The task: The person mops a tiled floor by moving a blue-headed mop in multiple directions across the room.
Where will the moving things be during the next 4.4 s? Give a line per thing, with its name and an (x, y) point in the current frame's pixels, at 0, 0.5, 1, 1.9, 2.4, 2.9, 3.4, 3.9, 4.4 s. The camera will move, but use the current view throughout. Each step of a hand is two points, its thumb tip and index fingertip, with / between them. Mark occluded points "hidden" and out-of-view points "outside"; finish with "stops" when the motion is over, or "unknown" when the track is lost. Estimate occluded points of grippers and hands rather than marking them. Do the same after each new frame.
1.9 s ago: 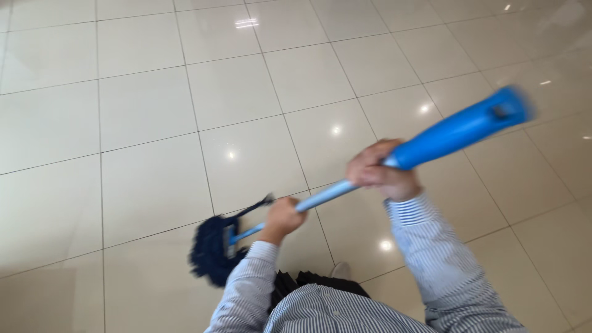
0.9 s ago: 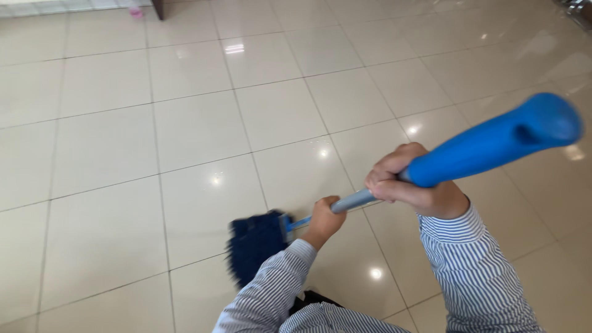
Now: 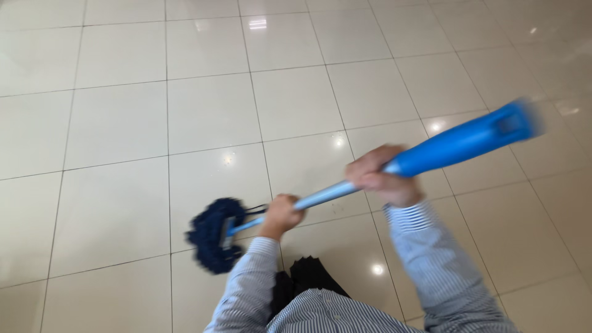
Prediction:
blue string mop: (311, 201) (251, 226) (404, 208) (348, 208) (267, 222) (414, 184) (433, 186) (319, 185) (259, 192)
left hand: (301, 206)/(298, 209) (245, 230)/(243, 227) (400, 209)/(397, 210) (332, 214)/(325, 214) (255, 230)/(249, 227) (401, 190)/(399, 189) (425, 196)/(423, 189) (309, 193)/(301, 195) (245, 201)/(244, 201)
right hand: (366, 180)/(371, 185) (290, 211)/(293, 215) (441, 211)/(470, 216) (424, 198)/(437, 198) (315, 212)/(321, 215) (488, 172)/(509, 176) (466, 188)/(491, 187) (383, 174)/(396, 174) (302, 176)/(310, 179)

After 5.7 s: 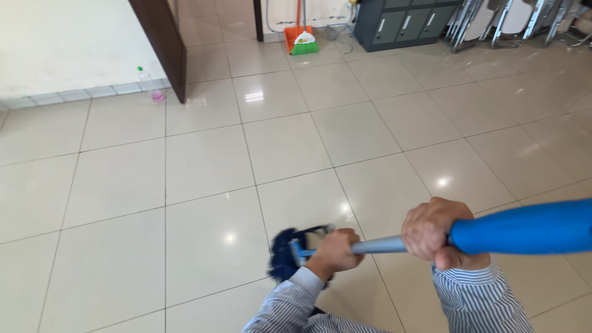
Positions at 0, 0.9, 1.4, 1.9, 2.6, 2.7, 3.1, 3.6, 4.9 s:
blue string mop: (366, 247) (262, 229) (380, 172) (399, 164) (243, 175) (229, 176) (272, 148) (335, 119) (247, 138)
left hand: (360, 252)/(354, 250) (253, 246)/(249, 242) (377, 186)/(374, 187) (392, 182)/(391, 182) (239, 187)/(235, 188) (229, 190)/(220, 190) (272, 173)/(272, 172) (356, 122)/(363, 121) (240, 161)/(237, 158)
right hand: (442, 263)/(446, 254) (295, 199)/(297, 206) (411, 137)/(425, 142) (391, 153)/(406, 151) (266, 150)/(268, 157) (249, 151)/(255, 157) (289, 95)/(299, 106) (325, 101)/(332, 100) (268, 109)/(269, 112)

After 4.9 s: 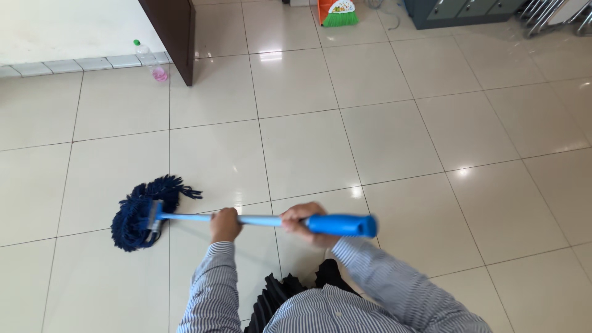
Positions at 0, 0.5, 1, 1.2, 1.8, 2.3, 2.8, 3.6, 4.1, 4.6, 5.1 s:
blue string mop: (250, 220) (406, 177) (453, 159) (433, 156) (275, 179) (397, 129) (421, 115) (273, 142) (350, 117) (438, 89) (370, 85)
left hand: (240, 223)/(236, 217) (398, 185)/(393, 187) (439, 175)/(437, 174) (413, 173)/(408, 174) (263, 193)/(260, 191) (394, 147)/(385, 151) (413, 136)/(411, 137) (264, 159)/(259, 157) (337, 139)/(338, 140) (430, 115)/(426, 118) (359, 111)/(358, 115)
right hand: (284, 224)/(285, 225) (495, 158)/(523, 172) (515, 136)/(533, 138) (533, 121)/(543, 117) (313, 166)/(321, 172) (463, 84)/(484, 95) (445, 86)/(464, 89) (308, 118)/(309, 126) (402, 74)/(403, 77) (483, 50)/(506, 51) (439, 30)/(439, 29)

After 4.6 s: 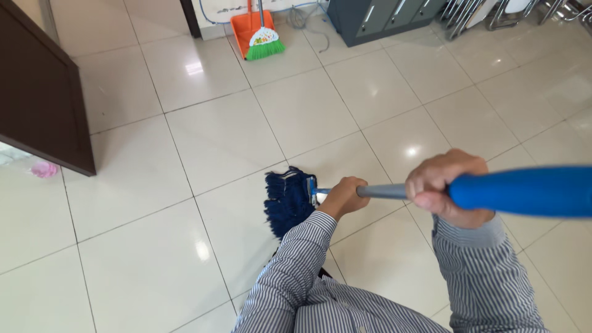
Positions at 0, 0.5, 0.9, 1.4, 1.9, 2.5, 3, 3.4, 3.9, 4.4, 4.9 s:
blue string mop: (370, 191) (283, 196) (178, 247) (246, 169) (276, 148) (203, 160) (141, 199) (219, 152) (255, 118) (189, 129) (167, 90)
left hand: (367, 194)/(364, 197) (283, 201)/(282, 203) (176, 255)/(173, 252) (253, 183)/(253, 184) (289, 146)/(288, 142) (220, 175)/(218, 176) (145, 218)/(141, 215) (242, 163)/(244, 165) (270, 136)/(269, 140) (192, 141)/(193, 141) (188, 121)/(185, 123)
right hand: (422, 198)/(453, 198) (355, 165)/(356, 163) (205, 234)/(217, 236) (276, 124)/(297, 134) (230, 147)/(252, 139) (223, 120)/(215, 100) (166, 167)/(179, 173) (241, 98)/(245, 102) (257, 69)/(268, 78) (212, 98)/(217, 112) (138, 23)/(163, 31)

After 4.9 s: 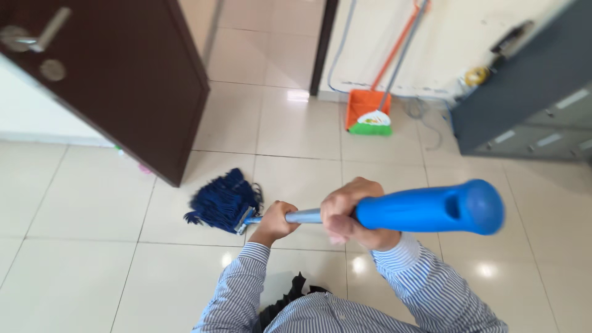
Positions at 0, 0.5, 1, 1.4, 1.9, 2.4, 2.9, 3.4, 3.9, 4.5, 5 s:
blue string mop: (300, 216) (281, 170) (276, 123) (271, 101) (322, 104) (327, 104) (309, 97) (336, 110) (275, 143) (341, 113) (409, 85)
left hand: (296, 218)/(293, 218) (277, 177)/(275, 173) (277, 134)/(274, 129) (273, 108)/(270, 105) (324, 127)/(320, 129) (325, 121)/(322, 123) (311, 107)/(306, 104) (335, 133)/(329, 134) (266, 157)/(263, 160) (333, 134)/(327, 137) (404, 108)/(400, 109)
right hand: (327, 221)/(348, 227) (300, 160)/(307, 176) (288, 106)/(298, 121) (276, 82)/(286, 97) (360, 31)/(372, 49) (359, 57)/(365, 77) (322, 77)/(325, 92) (386, 61)/(404, 74) (312, 110)/(331, 109) (402, 57)/(404, 64) (435, 42)/(446, 44)

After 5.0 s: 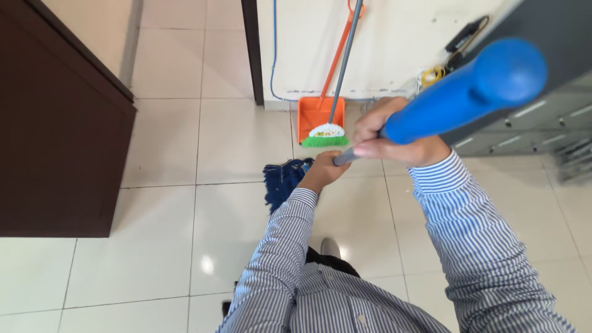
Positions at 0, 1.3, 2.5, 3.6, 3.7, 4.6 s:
blue string mop: (344, 158) (342, 122) (315, 287) outside outside outside
left hand: (349, 163)/(346, 162) (327, 127)/(324, 126) (296, 266)/(291, 262) (395, 314)/(389, 310) (361, 321)/(358, 318) outside
right hand: (359, 150)/(375, 148) (390, 98)/(400, 106) (390, 305)/(392, 311) outside outside outside

